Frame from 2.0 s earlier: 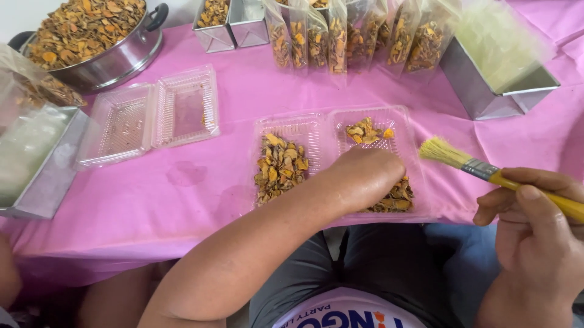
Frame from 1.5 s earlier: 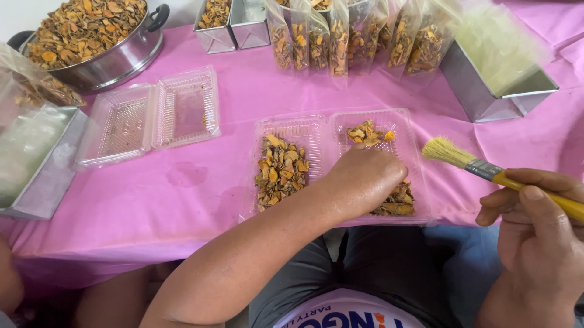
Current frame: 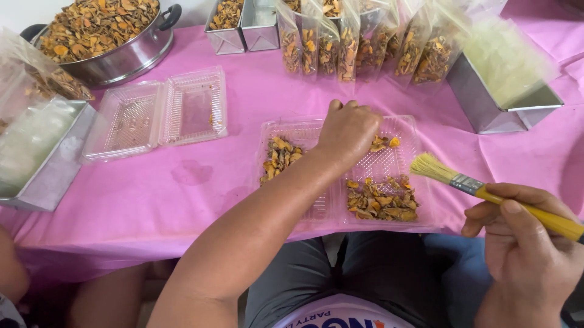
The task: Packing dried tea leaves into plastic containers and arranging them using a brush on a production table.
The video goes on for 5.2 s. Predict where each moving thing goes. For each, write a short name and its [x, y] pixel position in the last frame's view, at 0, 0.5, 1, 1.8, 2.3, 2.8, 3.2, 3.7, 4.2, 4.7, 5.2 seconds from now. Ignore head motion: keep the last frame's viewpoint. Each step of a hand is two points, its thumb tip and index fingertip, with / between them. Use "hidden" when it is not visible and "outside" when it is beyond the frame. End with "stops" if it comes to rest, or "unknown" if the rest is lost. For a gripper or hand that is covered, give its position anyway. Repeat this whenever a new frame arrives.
yellow-handled paintbrush: [491, 194] [492, 191] [498, 191] [479, 206] [481, 203] [493, 190] [501, 185] [498, 207] [516, 194] [518, 195] [511, 194]
dried orange-brown slice: hidden hidden hidden hidden [384, 171] [394, 165] [402, 159] [397, 160] [399, 131] hidden hidden
left hand: [358, 128]/[365, 142] [333, 184]/[354, 194] [331, 183]/[352, 193] [372, 188]/[371, 192] [377, 180]/[376, 185] [380, 175]/[388, 169] [390, 172]/[397, 169] [388, 168]/[392, 166] [386, 134]/[388, 143] [377, 185]/[372, 197] [368, 180]/[375, 195]
right hand: [508, 206]/[492, 189] [505, 203]/[491, 189] [514, 205]/[498, 189] [485, 214]/[469, 200] [490, 207]/[471, 194] [508, 193]/[492, 189] [514, 190]/[496, 178] [516, 230]/[497, 202] [536, 206]/[516, 191] stops

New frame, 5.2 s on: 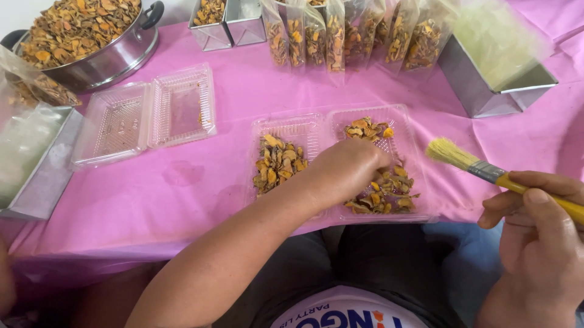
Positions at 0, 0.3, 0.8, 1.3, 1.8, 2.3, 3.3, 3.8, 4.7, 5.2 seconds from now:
yellow-handled paintbrush: [507, 180] [475, 201] [509, 181] [496, 185] [519, 184] [517, 186] [491, 184] [500, 181] [496, 183] [482, 200]
thin dried brown slice: hidden hidden [380, 177] [388, 123] hidden hidden hidden hidden hidden hidden
left hand: [363, 173]/[371, 188] [377, 181]/[384, 184] [380, 186]/[379, 184] [378, 140]/[375, 139] [359, 137]/[365, 156] [367, 160]/[378, 168] [334, 113]/[341, 129] [344, 152]/[350, 169] [361, 173]/[365, 190] [381, 175]/[395, 171]
right hand: [533, 193]/[514, 178] [478, 201]/[461, 189] [529, 204]/[513, 188] [521, 193]/[496, 180] [557, 196]/[528, 181] [551, 199]/[523, 180] [507, 191]/[487, 179] [521, 193]/[499, 176] [512, 193]/[495, 178] [489, 206]/[468, 190]

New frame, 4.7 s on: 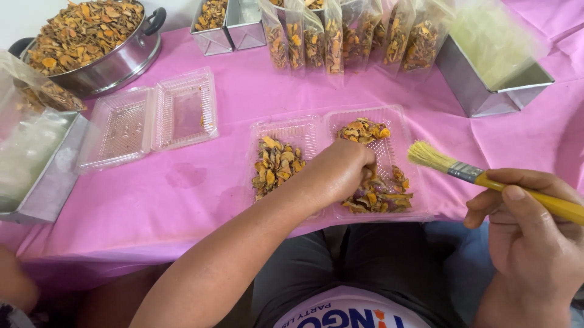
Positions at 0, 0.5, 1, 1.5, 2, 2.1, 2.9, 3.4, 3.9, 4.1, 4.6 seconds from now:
yellow-handled paintbrush: [493, 180] [479, 197] [472, 187] [481, 187] [474, 187] [483, 184] [512, 180] [511, 178] [511, 179] [498, 188] [473, 193]
dried orange-brown slice: hidden hidden [377, 155] [381, 147] [384, 140] [378, 138] hidden hidden hidden hidden hidden
left hand: [360, 172]/[365, 189] [380, 174]/[394, 170] [374, 157]/[378, 154] [377, 151]/[381, 145] [383, 150]/[387, 147] [378, 145]/[383, 141] [360, 119]/[372, 133] [391, 192]/[385, 192] [383, 181]/[385, 186] [389, 173]/[394, 175] [378, 169]/[386, 166]
right hand: [509, 190]/[492, 176] [486, 203]/[465, 188] [478, 179]/[458, 178] [511, 182]/[480, 178] [479, 174]/[458, 175] [496, 174]/[476, 173] [545, 180]/[517, 173] [550, 183]/[521, 173] [553, 186]/[521, 173] [531, 193]/[504, 180] [480, 177]/[457, 180]

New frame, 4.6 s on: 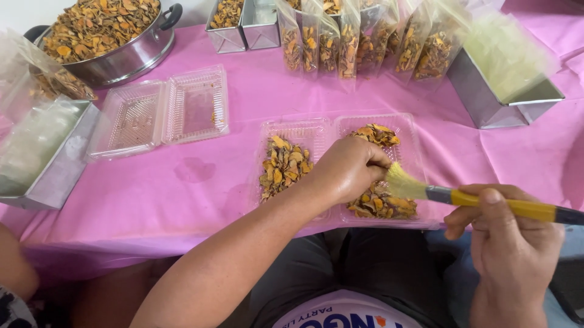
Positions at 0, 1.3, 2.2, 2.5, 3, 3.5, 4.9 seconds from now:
yellow-handled paintbrush: [480, 202] [516, 195] [473, 177] [462, 180] [453, 181] [456, 184] [483, 197]
clear clamshell container with dried slices: [337, 171] [337, 171] [337, 171] [337, 171] [337, 171] [333, 170] [337, 155]
left hand: [386, 174]/[395, 171] [365, 125]/[377, 136] [375, 182]/[387, 190] [385, 196]/[394, 202] [401, 215]/[401, 222] [398, 209]/[399, 219] [394, 170]/[401, 161]
right hand: [489, 187]/[465, 189] [545, 188]/[518, 186] [472, 171]/[462, 167] [460, 177]/[456, 167] [446, 179]/[446, 167] [450, 179]/[451, 168] [490, 188]/[471, 186]

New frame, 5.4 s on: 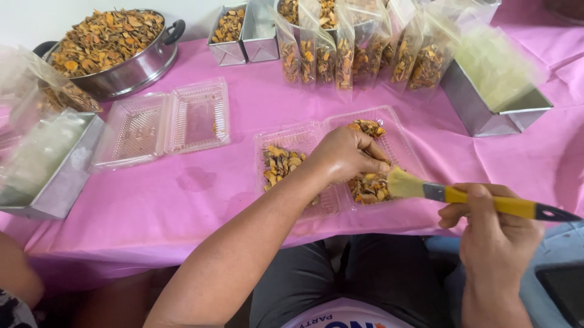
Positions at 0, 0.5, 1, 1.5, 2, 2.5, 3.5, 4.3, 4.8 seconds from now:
yellow-handled paintbrush: [476, 200] [497, 184] [459, 194] [498, 180] [533, 184] [523, 188] [492, 191] [492, 187] [480, 184]
dried orange-brown slice: [384, 170] [379, 164] [384, 146] [388, 154] hidden hidden hidden hidden hidden
left hand: [389, 169]/[387, 166] [388, 155]/[385, 150] [384, 150]/[385, 142] [385, 149]/[391, 142] [352, 122]/[366, 127] [363, 160]/[372, 164] [359, 180]/[375, 186] [384, 188]/[393, 153] [386, 173]/[386, 148]
right hand: [477, 185]/[458, 188] [514, 182]/[489, 175] [456, 183]/[441, 186] [516, 177]/[495, 173] [539, 168]/[518, 171] [524, 176]/[504, 175] [489, 179]/[476, 179] [491, 172]/[476, 174] [481, 173]/[464, 174]

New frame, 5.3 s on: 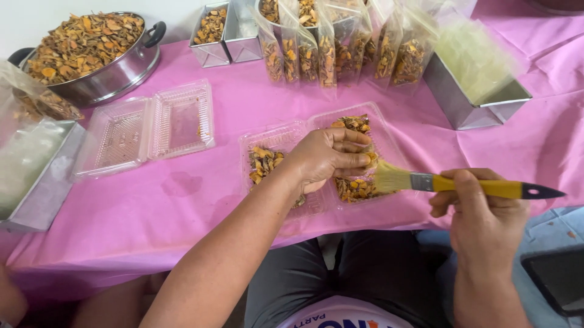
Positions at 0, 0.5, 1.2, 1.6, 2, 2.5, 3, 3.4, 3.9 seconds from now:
yellow-handled paintbrush: [465, 186] [486, 171] [479, 172] [482, 174] [498, 174] [500, 181] [498, 181] [428, 189] [443, 189]
dried orange-brown slice: [370, 159] [373, 147] [373, 158] [377, 162] [350, 134] hidden hidden hidden hidden
left hand: [366, 161]/[368, 145] [365, 149]/[368, 132] [372, 162]/[371, 128] [376, 170]/[378, 124] [341, 133]/[353, 104] [337, 132]/[364, 114] [338, 158]/[341, 156] [333, 165]/[332, 177] [331, 145]/[345, 160]
right hand: [462, 171]/[447, 174] [498, 156]/[475, 161] [481, 160]/[468, 171] [493, 168]/[479, 168] [515, 160]/[495, 165] [519, 171]/[501, 175] [523, 172]/[508, 176] [417, 192]/[416, 175] [434, 194]/[434, 176]

